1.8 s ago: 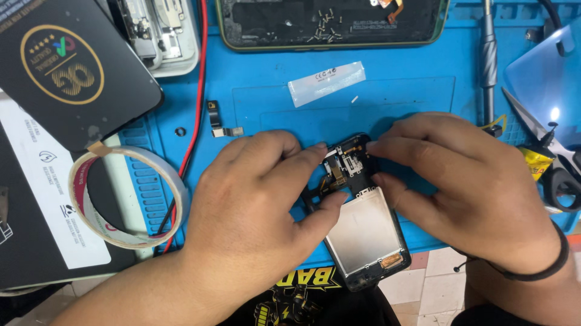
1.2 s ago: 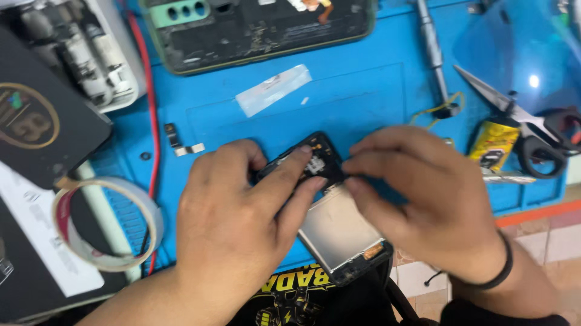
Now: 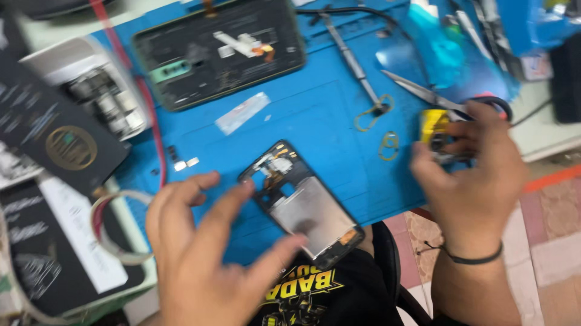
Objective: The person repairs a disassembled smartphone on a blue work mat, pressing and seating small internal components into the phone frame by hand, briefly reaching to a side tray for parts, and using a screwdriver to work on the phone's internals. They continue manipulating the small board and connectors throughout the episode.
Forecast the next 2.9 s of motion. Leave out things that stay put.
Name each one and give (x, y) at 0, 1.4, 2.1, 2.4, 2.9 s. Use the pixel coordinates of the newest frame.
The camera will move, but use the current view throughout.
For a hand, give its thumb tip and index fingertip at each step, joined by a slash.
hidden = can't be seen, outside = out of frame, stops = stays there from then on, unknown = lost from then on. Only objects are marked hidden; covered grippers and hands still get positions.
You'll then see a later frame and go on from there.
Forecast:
small yellow-labelled bottle: (436, 131) outside outside outside outside
left hand: (294, 248)/(245, 196) outside/(85, 318) outside outside outside
right hand: (423, 149)/(466, 117) (108, 150)/(116, 141) outside/(86, 316) outside outside

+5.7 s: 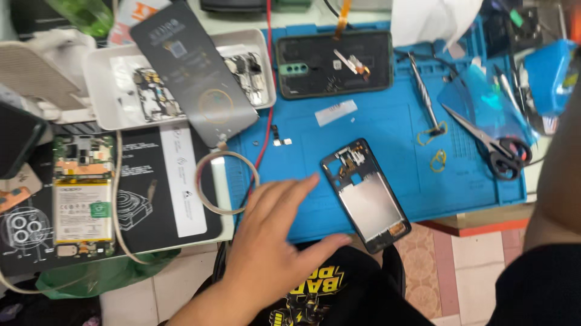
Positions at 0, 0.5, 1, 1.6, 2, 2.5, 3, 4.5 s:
black phone frame with silver plate: (365, 196) (365, 197) (369, 190) (359, 182) (356, 184) (355, 181) (361, 192) (358, 194)
left hand: (340, 242)/(312, 179) (332, 223)/(326, 157) (333, 224)/(313, 161) (331, 218)/(319, 160) (332, 218)/(320, 159) (332, 220)/(330, 170) (327, 220)/(336, 183) (324, 222)/(342, 185)

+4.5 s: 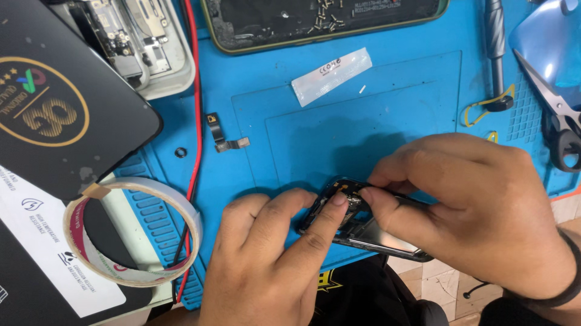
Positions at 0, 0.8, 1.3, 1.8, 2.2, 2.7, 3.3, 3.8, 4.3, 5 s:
black phone frame with silver plate: (365, 224) (366, 223) (367, 224) (367, 224) (367, 224) (367, 221) (372, 217) (373, 214) (383, 217) (377, 225)
left hand: (311, 252)/(339, 203) (313, 251)/(335, 195) (313, 251)/(336, 195) (312, 252)/(338, 197) (314, 253)/(336, 194) (315, 253)/(333, 194) (309, 252)/(330, 200) (315, 245)/(331, 198) (324, 255)/(329, 199) (320, 253)/(331, 197)
right hand: (371, 196)/(386, 179) (374, 194)/(377, 171) (368, 195)/(373, 170) (376, 198)/(373, 173) (376, 196)/(373, 174) (366, 195)/(371, 172) (367, 195)/(378, 178) (358, 193)/(370, 175) (348, 190)/(368, 171) (376, 205)/(355, 192)

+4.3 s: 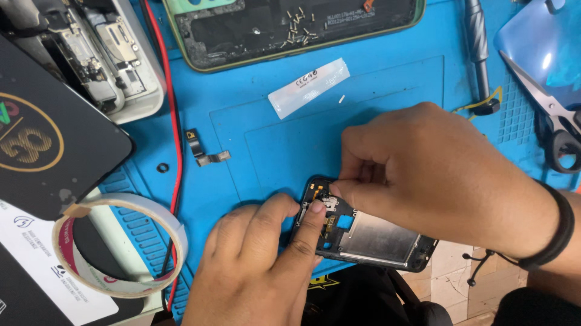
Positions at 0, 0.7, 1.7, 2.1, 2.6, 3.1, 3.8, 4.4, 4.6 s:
black phone frame with silver plate: (363, 228) (356, 228) (353, 226) (357, 227) (332, 214) (347, 217) stops
grey precision screwdriver: (478, 38) hidden hidden hidden hidden (472, 22) (550, 34) (544, 254) (522, 275)
left hand: (314, 262)/(317, 207) (309, 261)/(318, 206) (314, 262)/(307, 189) (308, 266)/(300, 196) outside outside (407, 264)/(406, 259) (438, 286)/(479, 303) (424, 316)/(450, 323)
right hand: (336, 198)/(357, 178) (365, 212)/(343, 200) (362, 222)/(337, 200) (364, 276)/(367, 185) (319, 259)/(370, 182) (446, 41)/(478, 24) (482, 54)/(498, 12) (494, 220)/(509, 187) (479, 241)/(483, 212)

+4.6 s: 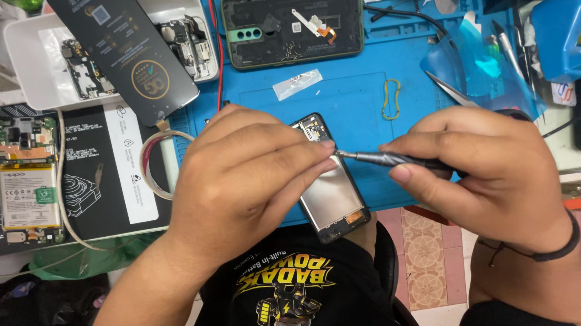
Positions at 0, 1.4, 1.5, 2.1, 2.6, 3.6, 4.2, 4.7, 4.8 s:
grey precision screwdriver: (390, 159) (352, 234) (349, 238) (398, 139) (347, 136) (339, 131) (322, 137) (320, 138) (330, 133)
left hand: (325, 170)/(326, 152) (294, 243)/(294, 234) (298, 247)/(297, 239) (321, 195)/(306, 138) (327, 194)/(310, 134) (324, 195)/(305, 134) stops
right hand: (396, 174)/(392, 148) (360, 241)/(353, 226) (362, 242)/(354, 231) (418, 156)/(415, 132) (368, 142)/(367, 134) (354, 150)/(366, 123) (354, 146)/(372, 127) (352, 147)/(372, 125) (342, 147)/(363, 123)

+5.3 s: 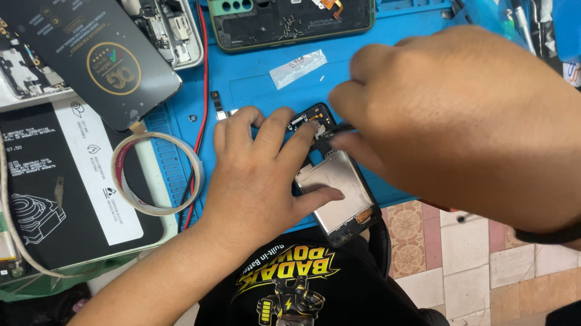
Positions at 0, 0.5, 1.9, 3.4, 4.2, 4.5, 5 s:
grey precision screwdriver: (340, 129) (381, 122) (370, 199) (364, 200) (369, 199) (373, 202) (377, 204)
left hand: (333, 201)/(312, 128) (317, 187)/(289, 120) (300, 222)/(299, 207) (299, 223)/(296, 209) (303, 217)/(275, 183) (306, 220)/(284, 184) (303, 226)/(277, 187)
right hand: (356, 145)/(378, 111) (391, 144)/(404, 116) (385, 198)/(387, 193) (376, 199)/(376, 188) (382, 199)/(387, 188) (386, 203)/(393, 190) (390, 205)/(397, 191)

